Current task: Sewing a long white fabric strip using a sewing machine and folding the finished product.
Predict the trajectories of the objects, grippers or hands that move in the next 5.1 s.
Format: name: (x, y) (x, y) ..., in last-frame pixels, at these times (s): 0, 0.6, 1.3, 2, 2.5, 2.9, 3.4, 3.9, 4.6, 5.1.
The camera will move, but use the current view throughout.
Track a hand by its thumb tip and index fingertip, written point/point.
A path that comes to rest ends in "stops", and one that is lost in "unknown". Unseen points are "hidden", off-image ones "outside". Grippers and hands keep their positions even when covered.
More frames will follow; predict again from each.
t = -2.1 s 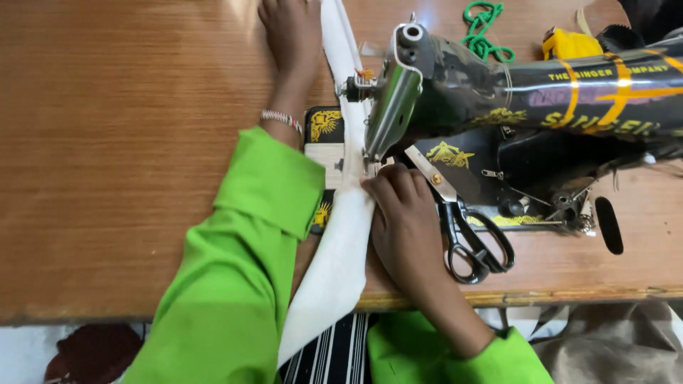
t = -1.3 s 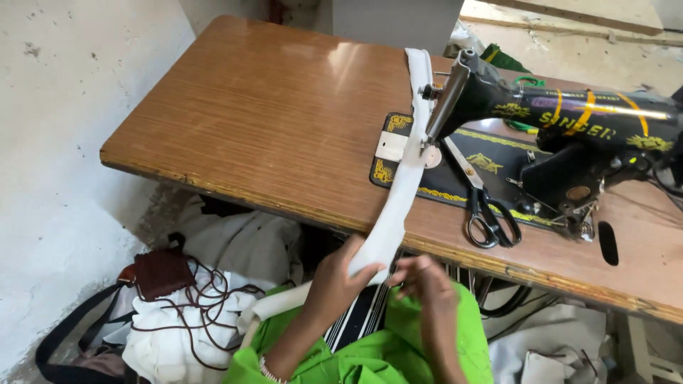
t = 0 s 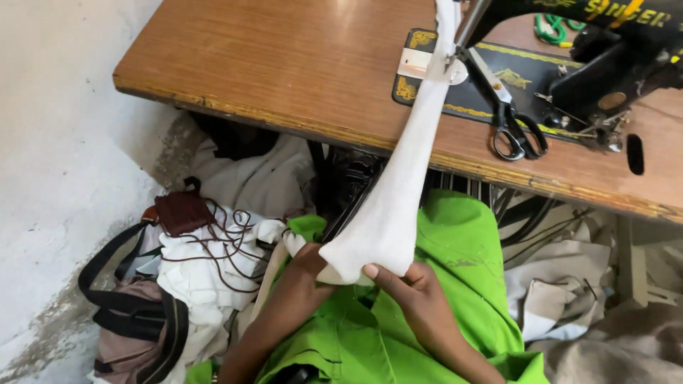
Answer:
long white fabric strip: (397, 187) (400, 204) (400, 212) (417, 208) (411, 196) (411, 174) (428, 128) (430, 107) (433, 92) (434, 80)
left hand: (335, 283)/(342, 249) (296, 287)/(334, 247) (393, 283)/(388, 260) (417, 254)/(412, 242) (399, 276)/(381, 246) (379, 167)/(383, 178) (447, 21)/(440, 31) (454, 36)/(444, 36) (441, 11)/(443, 12) outside
right hand: (368, 270)/(368, 279) (389, 272)/(371, 259) (433, 269)/(434, 266) (405, 289)/(397, 287) (397, 279)/(399, 266) (398, 269)/(395, 261) (415, 238)/(411, 237) (406, 209)/(400, 217) (431, 163)/(419, 180) (426, 134)/(423, 140)

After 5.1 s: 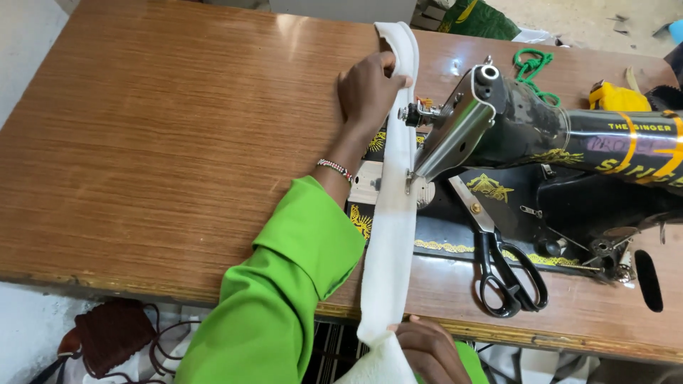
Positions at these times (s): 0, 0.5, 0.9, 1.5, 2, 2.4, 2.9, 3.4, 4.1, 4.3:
long white fabric strip: (393, 229) (393, 211) (392, 204) (392, 185) (389, 197) (388, 238) (390, 283) (375, 309) outside outside
left hand: (408, 81)/(391, 83) (401, 55)/(382, 56) (393, 36)/(382, 36) (380, 16)/(371, 18) (371, 10)/(361, 24) (352, 94)/(348, 101) (395, 331)/(365, 322) outside outside outside
right hand: (391, 364)/(388, 354) (403, 316)/(393, 306) (406, 274)/(393, 262) (414, 233)/(403, 230) (404, 225)/(403, 217) (413, 240)/(403, 225) (415, 276)/(414, 251) outside/(365, 364) outside outside

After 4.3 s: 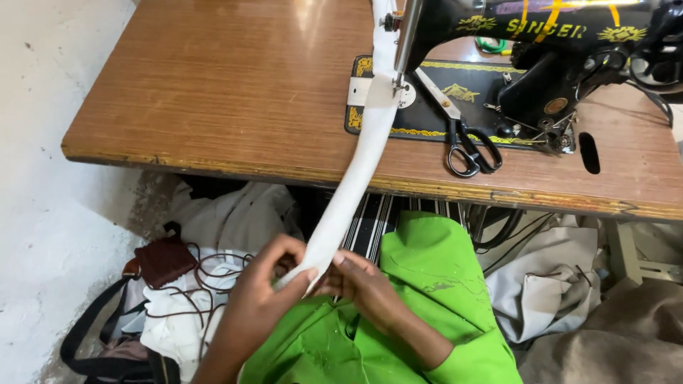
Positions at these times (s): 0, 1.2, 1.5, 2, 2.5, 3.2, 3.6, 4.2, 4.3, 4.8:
long white fabric strip: (354, 181) (362, 190) (365, 194) (379, 205) (374, 207) (376, 197) (380, 179) (385, 171) stops
left hand: (312, 273)/(306, 273) (334, 306)/(328, 296) (357, 331)/(333, 310) (326, 271)/(342, 272) (370, 296)/(372, 267) (374, 136)/(377, 131) (387, 120)/(391, 114) (369, 240)/(381, 255) (362, 221)/(385, 234) (393, 125)/(398, 97)
right hand: (335, 259)/(314, 266) (353, 285)/(351, 260) (355, 294)/(350, 291) (374, 305)/(357, 289) (390, 288)/(384, 283) (365, 297)/(369, 293) (368, 289)/(374, 289) (374, 283)/(380, 286) (372, 279)/(379, 282) (379, 269)/(382, 271)

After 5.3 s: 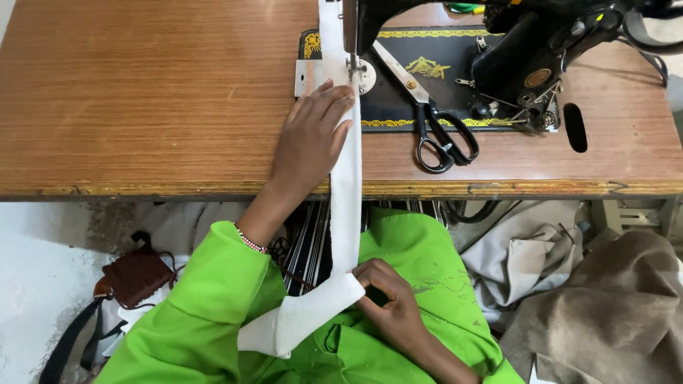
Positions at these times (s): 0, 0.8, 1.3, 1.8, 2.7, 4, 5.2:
right hand: (349, 292)/(353, 294) (341, 290)/(348, 292) (341, 288)/(346, 289) (341, 289)/(346, 290) (341, 287)/(347, 288) (342, 281)/(347, 281) (343, 277)/(349, 278)

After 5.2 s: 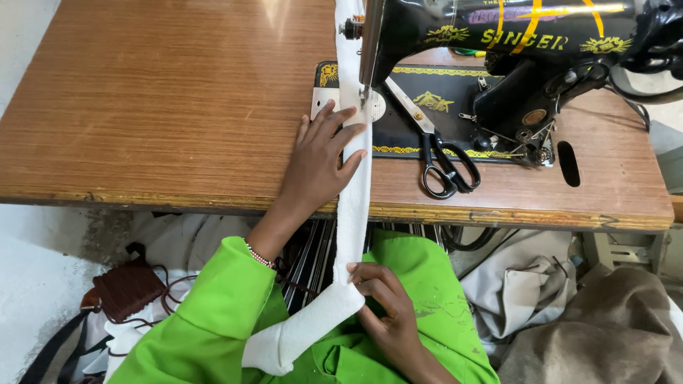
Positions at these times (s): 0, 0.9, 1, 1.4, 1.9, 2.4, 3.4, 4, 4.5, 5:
long white fabric strip: (354, 205) (358, 194) (354, 189) (350, 186) (351, 187) (352, 189) (354, 186) (355, 174) (357, 170) (353, 181)
left hand: (363, 152)/(363, 129) (358, 143)/(361, 134) (359, 144)/(360, 134) (360, 151)/(362, 134) (358, 148)/(361, 139) (359, 148)/(361, 135) (356, 145)/(364, 130) (344, 141)/(363, 140) (341, 144)/(366, 129) (339, 146)/(366, 126)
right hand: (350, 296)/(355, 297) (367, 255)/(361, 255) (363, 255)/(357, 251) (360, 251)/(349, 243) (362, 244)/(347, 235) (361, 240)/(348, 235) (357, 233)/(350, 227) (358, 220)/(350, 214) (362, 209)/(355, 201) (363, 194)/(356, 187)

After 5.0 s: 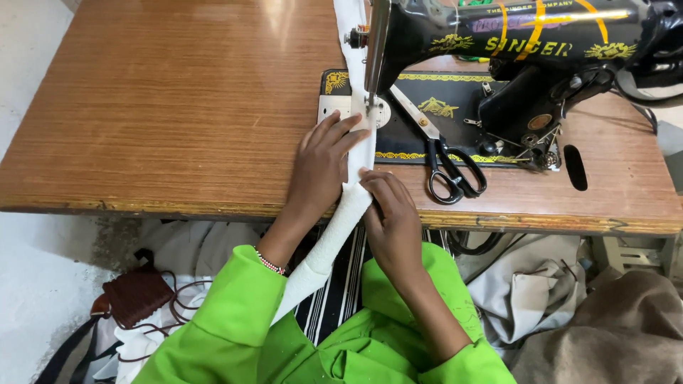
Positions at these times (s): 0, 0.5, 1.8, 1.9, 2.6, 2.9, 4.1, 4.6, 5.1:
long white fabric strip: (356, 187) (357, 174) (356, 143) (357, 143) (355, 148) (355, 147) (340, 213) (491, 200) (385, 261)
left hand: (343, 152)/(369, 132) (339, 126)/(362, 125) (364, 59)/(354, 60) (364, 57)/(354, 61) (344, 54)/(349, 55) (345, 47)/(343, 47) (324, 326)/(308, 300) (155, 383)/(163, 367) unknown
right hand: (367, 200)/(360, 193) (368, 182)/(360, 174) (370, 138)/(356, 126) (371, 135)/(358, 123) (370, 136)/(359, 125) (370, 139)/(361, 126) (324, 286)/(318, 273) (560, 196)/(539, 165) (391, 263)/(378, 260)

